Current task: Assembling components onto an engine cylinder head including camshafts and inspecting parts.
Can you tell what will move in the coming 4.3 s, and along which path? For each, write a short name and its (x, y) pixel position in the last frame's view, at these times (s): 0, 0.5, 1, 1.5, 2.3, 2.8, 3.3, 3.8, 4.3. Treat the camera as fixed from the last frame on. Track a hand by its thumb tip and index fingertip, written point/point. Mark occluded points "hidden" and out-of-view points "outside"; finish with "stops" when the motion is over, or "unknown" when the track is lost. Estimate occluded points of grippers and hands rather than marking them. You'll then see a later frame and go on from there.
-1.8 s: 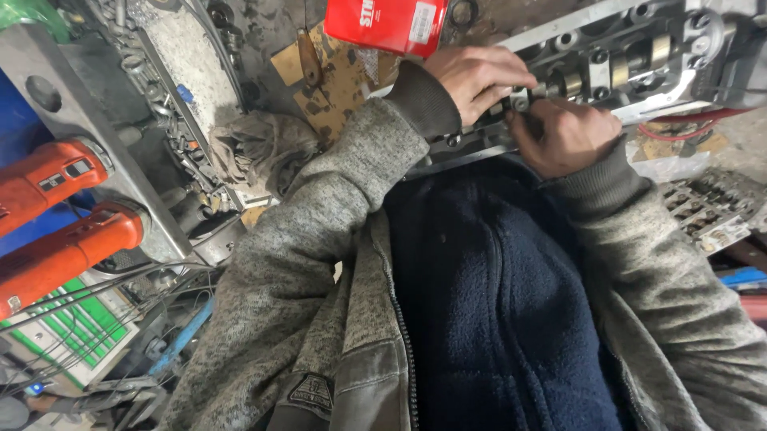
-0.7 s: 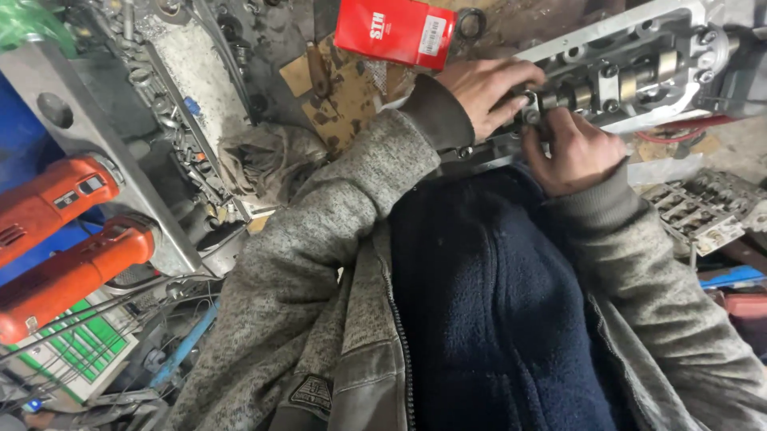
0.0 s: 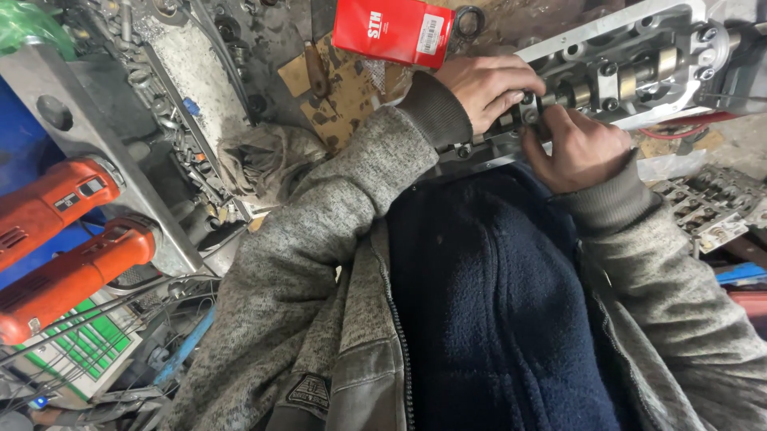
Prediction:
small dark camshaft cap nut: (531, 121) (530, 123) (528, 119) (527, 125) (525, 116) (523, 120) (526, 129) (529, 126) (552, 128)
left hand: (524, 100)/(537, 87) (518, 105)/(541, 83) (518, 100)/(538, 85) (518, 107)/(532, 89) (524, 109)/(532, 89) (526, 105)/(528, 87) (526, 105)/(534, 90) (528, 104)/(538, 92) (540, 85)/(550, 71)
right hand: (527, 125)/(548, 127) (529, 130)/(547, 125) (524, 126)/(553, 133) (532, 131)/(547, 122) (526, 129)/(551, 138) (525, 127)/(550, 130) (517, 137)/(553, 114) (530, 127)/(553, 133) (530, 173)/(549, 165)

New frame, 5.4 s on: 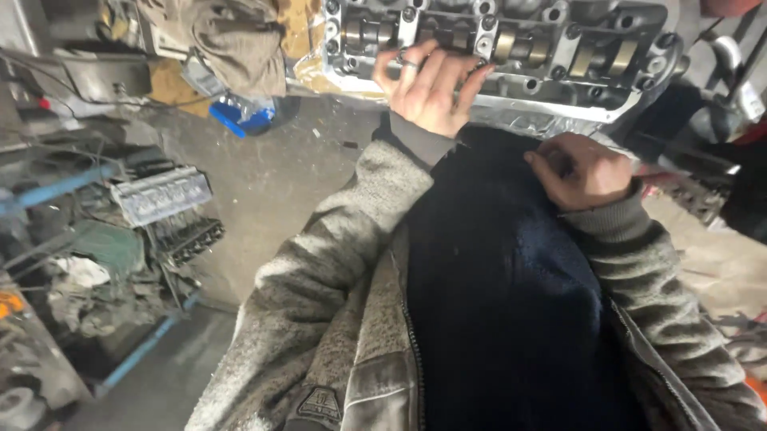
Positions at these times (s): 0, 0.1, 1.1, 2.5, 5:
small dark camshaft cap nut: (482, 62) (482, 62) (482, 62) (507, 89) (532, 89)
left hand: (489, 69)/(472, 68) (487, 65)/(468, 67) (498, 62)/(472, 40) (479, 140)/(468, 125) unknown
right hand: (533, 154)/(548, 153) (532, 154)/(547, 151) (547, 157)/(564, 147) (524, 90)/(538, 84) (538, 92)/(531, 83)

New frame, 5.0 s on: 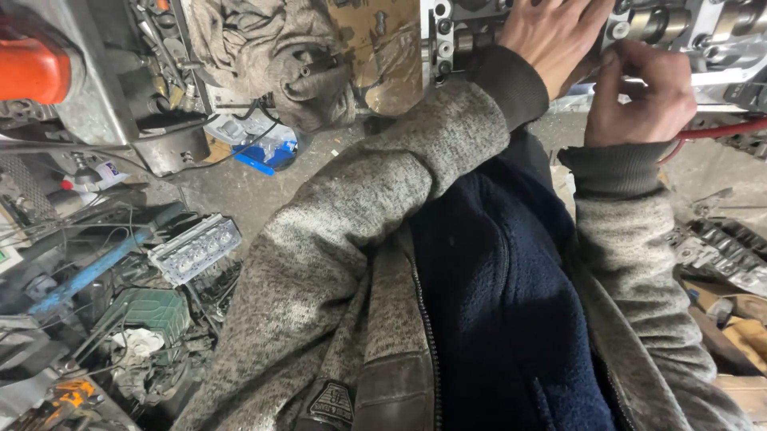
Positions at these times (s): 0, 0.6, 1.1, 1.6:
right hand: (623, 54)/(618, 46) (603, 123)/(597, 111) (616, 115)/(617, 99) (614, 72)/(611, 60)

